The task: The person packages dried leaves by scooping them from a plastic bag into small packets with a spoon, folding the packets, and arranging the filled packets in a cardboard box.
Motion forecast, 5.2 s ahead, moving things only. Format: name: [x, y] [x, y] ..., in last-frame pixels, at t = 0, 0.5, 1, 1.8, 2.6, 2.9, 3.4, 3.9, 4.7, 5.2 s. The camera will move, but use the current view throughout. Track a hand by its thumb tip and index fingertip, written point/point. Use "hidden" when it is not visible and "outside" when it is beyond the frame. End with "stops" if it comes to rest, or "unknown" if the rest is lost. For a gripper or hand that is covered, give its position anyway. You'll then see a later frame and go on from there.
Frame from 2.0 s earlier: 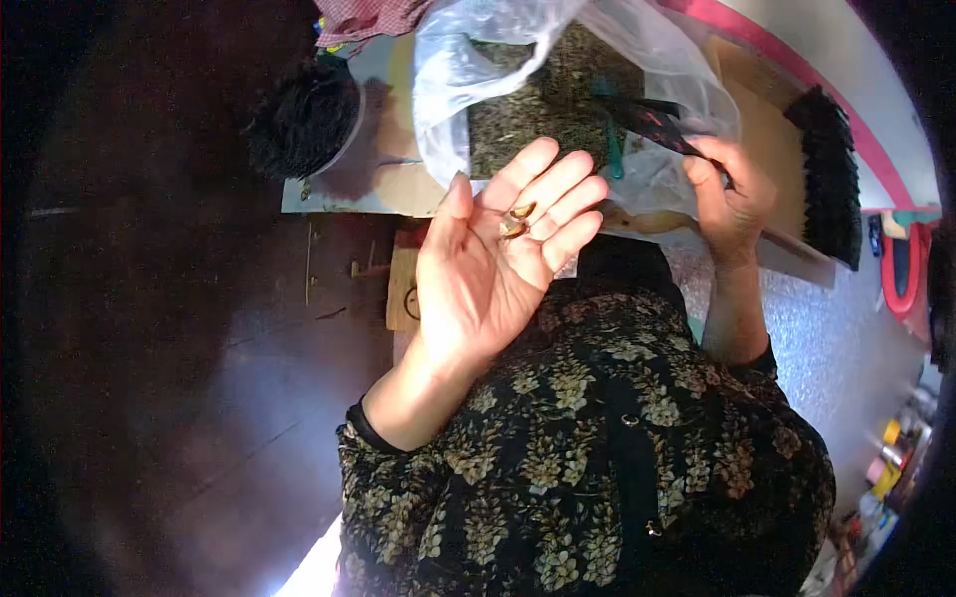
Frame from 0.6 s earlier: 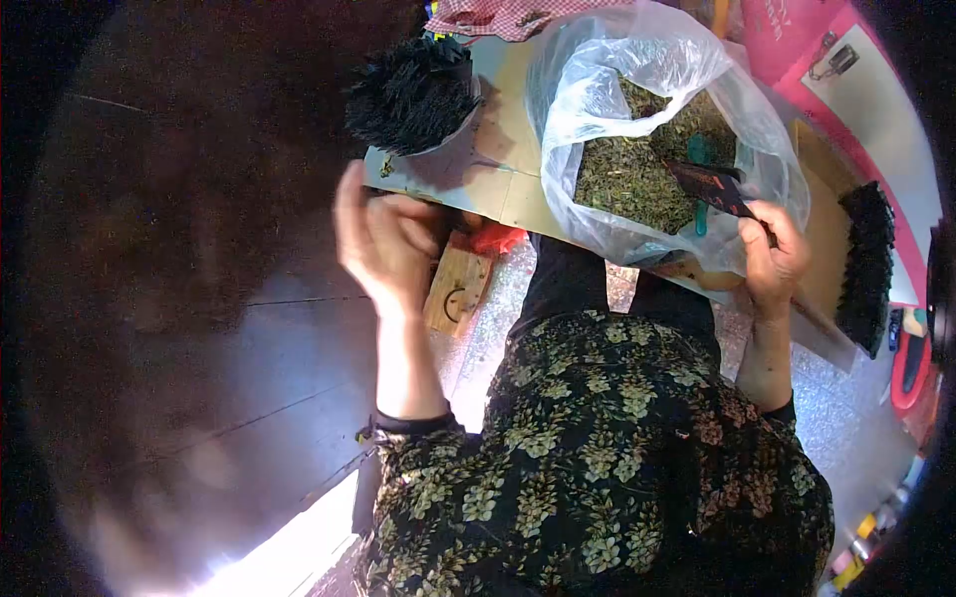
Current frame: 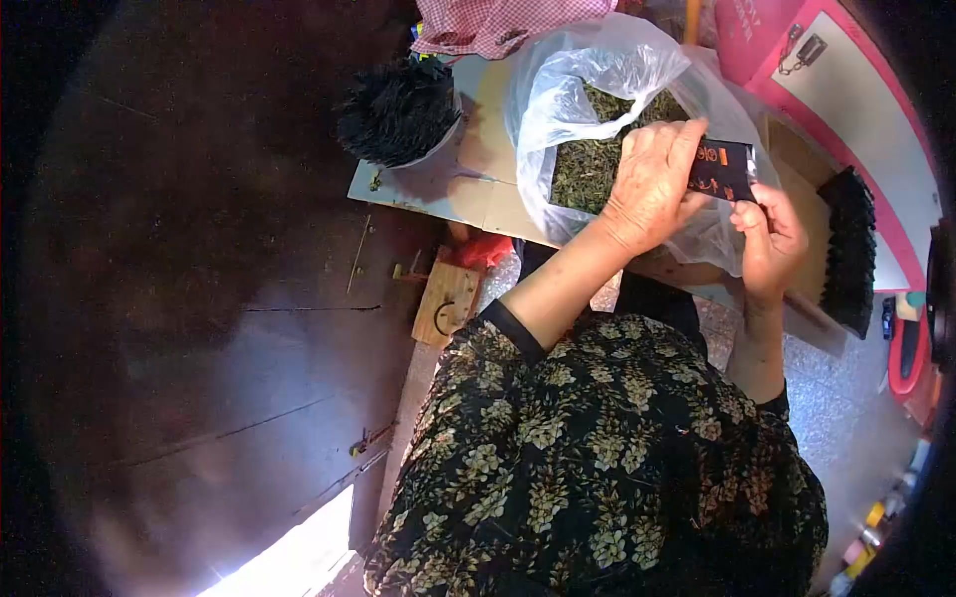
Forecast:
black packet with orange print: [717, 169] [709, 219] [680, 218] [689, 214] [674, 215] [686, 204] [684, 206] [706, 205] [672, 189] [639, 179]
left hand: [704, 202]/[702, 119] [694, 239]/[706, 184] [671, 239]/[669, 179] [668, 244]/[687, 184] [663, 237]/[666, 183] [673, 224]/[680, 170] [683, 231]/[689, 181] [684, 227]/[699, 176] [669, 223]/[669, 164] [644, 217]/[631, 162]
right hand: [742, 203]/[745, 186] [730, 246]/[738, 247] [720, 269]/[718, 230] [698, 259]/[714, 239] [702, 253]/[703, 224] [722, 249]/[725, 227] [701, 235]/[708, 230] [714, 263]/[707, 225] [740, 236]/[732, 199] [697, 227]/[688, 218]

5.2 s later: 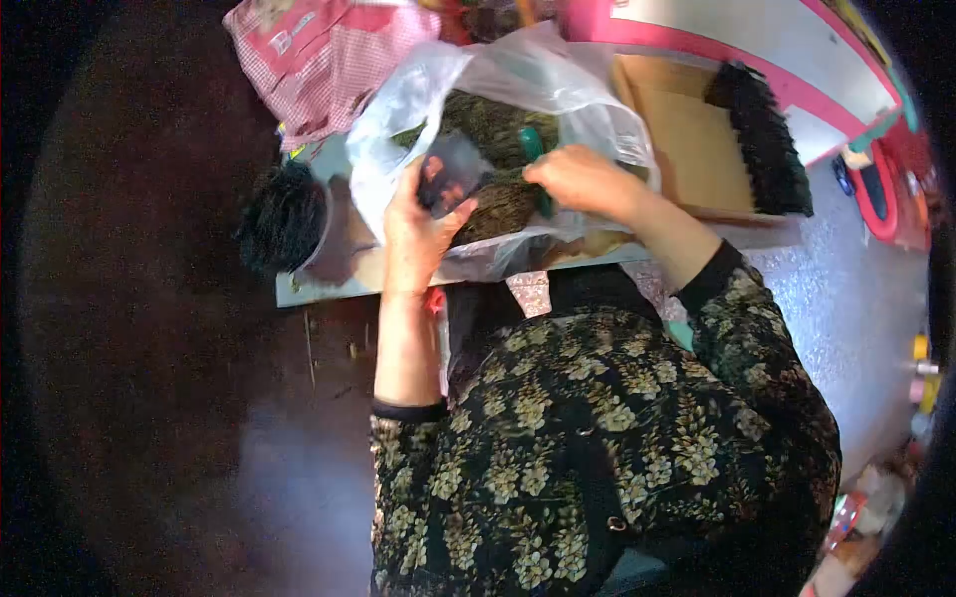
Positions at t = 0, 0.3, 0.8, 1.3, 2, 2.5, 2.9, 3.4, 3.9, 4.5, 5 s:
black packet with orange print: [451, 173] [459, 172] [446, 171] [458, 173] [473, 168] [460, 173] stops
green plastic spoon: [536, 164] [535, 150] [541, 150] [556, 133] [528, 140] [555, 126] [539, 141] [551, 122] [529, 139] [542, 143] [537, 125]
right hand: [553, 184]/[541, 180] [542, 174]/[536, 164] [529, 147]/[528, 149] [562, 123]/[555, 131] [521, 139]/[519, 150] [555, 126]/[557, 130] [540, 132]/[536, 140] [559, 107]/[551, 117] [530, 137]/[525, 144] [546, 134]/[538, 143] [542, 113]/[530, 126]

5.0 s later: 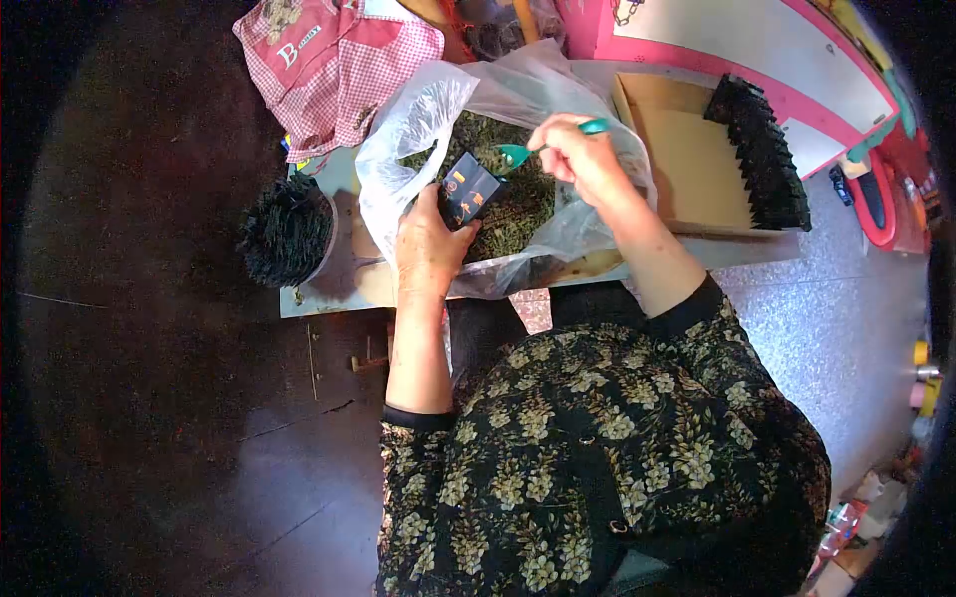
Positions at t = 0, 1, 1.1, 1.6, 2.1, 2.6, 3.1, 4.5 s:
black packet with orange print: [468, 190] [465, 191] [466, 190] [467, 192] [468, 191] [467, 191] [465, 193] [493, 161]
green plastic spoon: [541, 145] [549, 152] [552, 147] [525, 160] [530, 155] [552, 161] [527, 162] [529, 190]
left hand: [474, 226]/[440, 194] [472, 227]/[437, 192] [473, 228]/[437, 192] [474, 226]/[440, 193] [472, 227]/[440, 195] [472, 226]/[439, 194] [473, 228]/[439, 195] [529, 185]/[485, 146]
right hand: [545, 133]/[534, 145] [550, 146]/[541, 153] [558, 137]/[547, 146] [525, 155]/[515, 166] [533, 154]/[526, 159] [553, 152]/[545, 160] [526, 159]/[517, 170] [543, 173]/[509, 133]

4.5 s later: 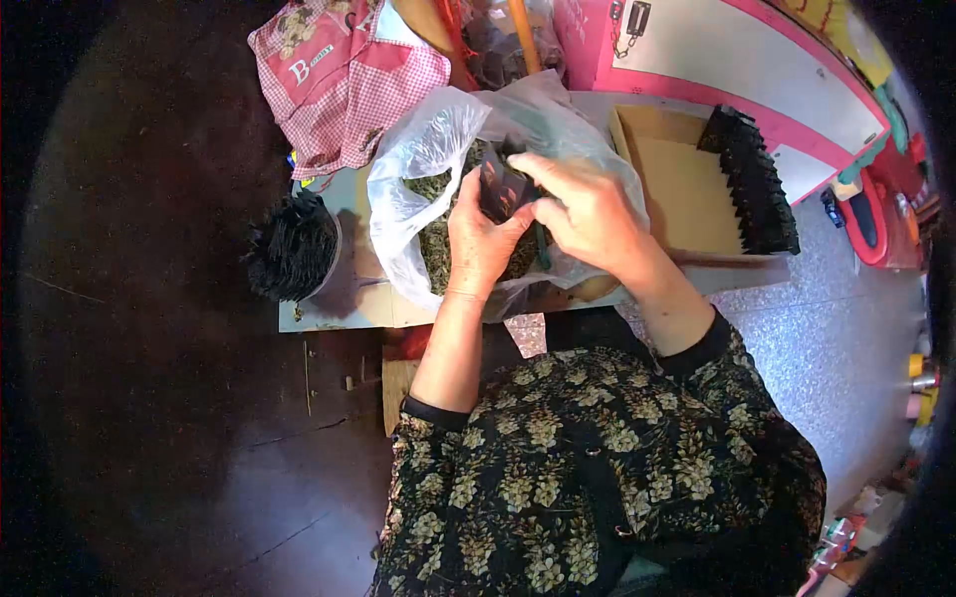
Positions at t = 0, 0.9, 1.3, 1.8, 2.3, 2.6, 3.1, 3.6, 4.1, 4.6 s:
black packet with orange print: [505, 185] [671, 182] [727, 135] [717, 127] [719, 124] [713, 126] [710, 129] hidden hidden hidden
left hand: [536, 208]/[497, 171] [662, 236]/[666, 178] [698, 156]/[682, 138] [707, 153]/[701, 143] [727, 148]/[712, 143] [722, 153]/[702, 146] [716, 159]/[700, 150] [724, 113]/[715, 110] [383, 309]/[367, 288] [330, 270]/[327, 270]
right hand: [550, 197]/[522, 160] [698, 205]/[701, 197] [740, 139]/[742, 145] [733, 133]/[736, 139] [735, 130]/[734, 130] [721, 138]/[723, 139] [719, 141]/[723, 145] [741, 114]/[735, 105] [588, 259]/[575, 257] [553, 310]/[544, 306]

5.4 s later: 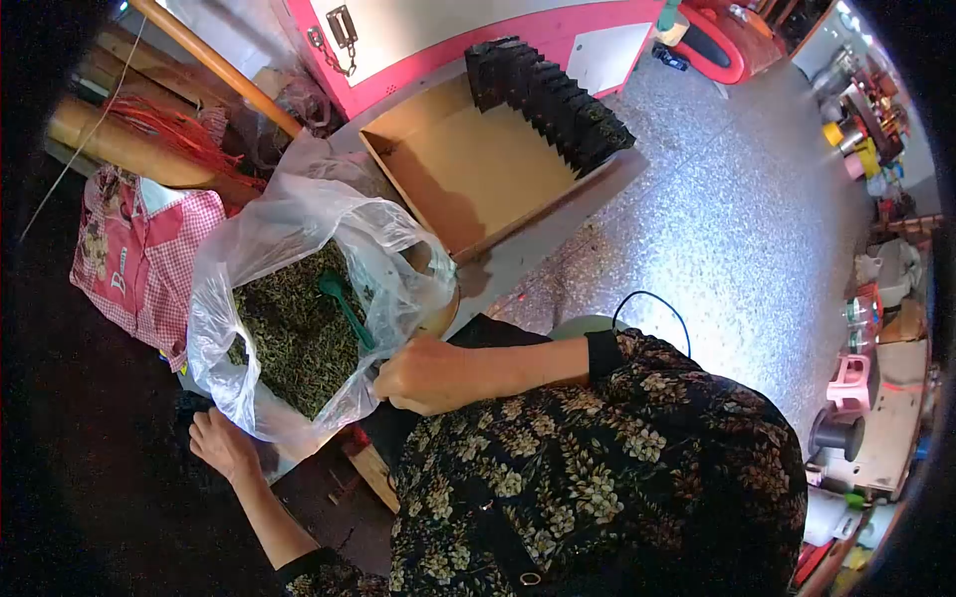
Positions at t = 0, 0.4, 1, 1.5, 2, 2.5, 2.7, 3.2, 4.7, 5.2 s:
black packet with orange print: hidden hidden [274, 462] [337, 370] [324, 366] [338, 364] [349, 373] [353, 366] [300, 367] [279, 383]
left hand: [223, 420]/[219, 419] [226, 428]/[218, 431] [240, 491]/[225, 503] [346, 388]/[290, 349] [362, 372]/[355, 342] [365, 373]/[353, 346] [364, 374]/[346, 347] [364, 385]/[330, 346] [328, 382]/[284, 359] [313, 392]/[263, 375]
right hand: [394, 402]/[395, 394] [392, 402]/[397, 395] [370, 402]/[351, 387] [371, 370]/[376, 359] [358, 364]/[328, 339] [358, 372]/[344, 359] [367, 371]/[360, 359] [402, 404]/[363, 381] [370, 290]/[347, 276] [356, 309]/[350, 309]

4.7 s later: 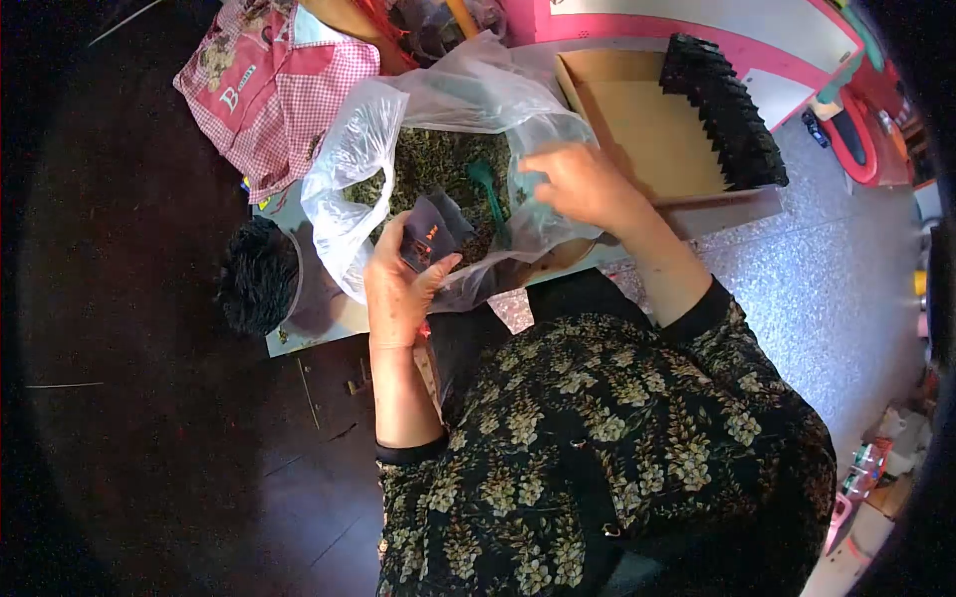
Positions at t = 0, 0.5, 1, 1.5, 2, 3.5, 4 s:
green plastic spoon: [490, 197] [491, 190] [483, 155] [502, 145] [489, 149] [486, 142] [447, 186]
black packet with orange print: [433, 233] [399, 240] [389, 238] [408, 221] [418, 210] stops
left hand: [456, 259]/[418, 218] [433, 263]/[382, 225] [421, 259]/[374, 230] [427, 252]/[383, 224] [432, 246]/[392, 219] [432, 246]/[392, 220] [433, 243]/[389, 212]
right hand: [541, 190]/[521, 168] [506, 205]/[499, 203] [471, 151]/[471, 151] [502, 134]/[494, 143] [488, 139]/[482, 151] [489, 127]/[481, 140] [447, 187]/[448, 188]

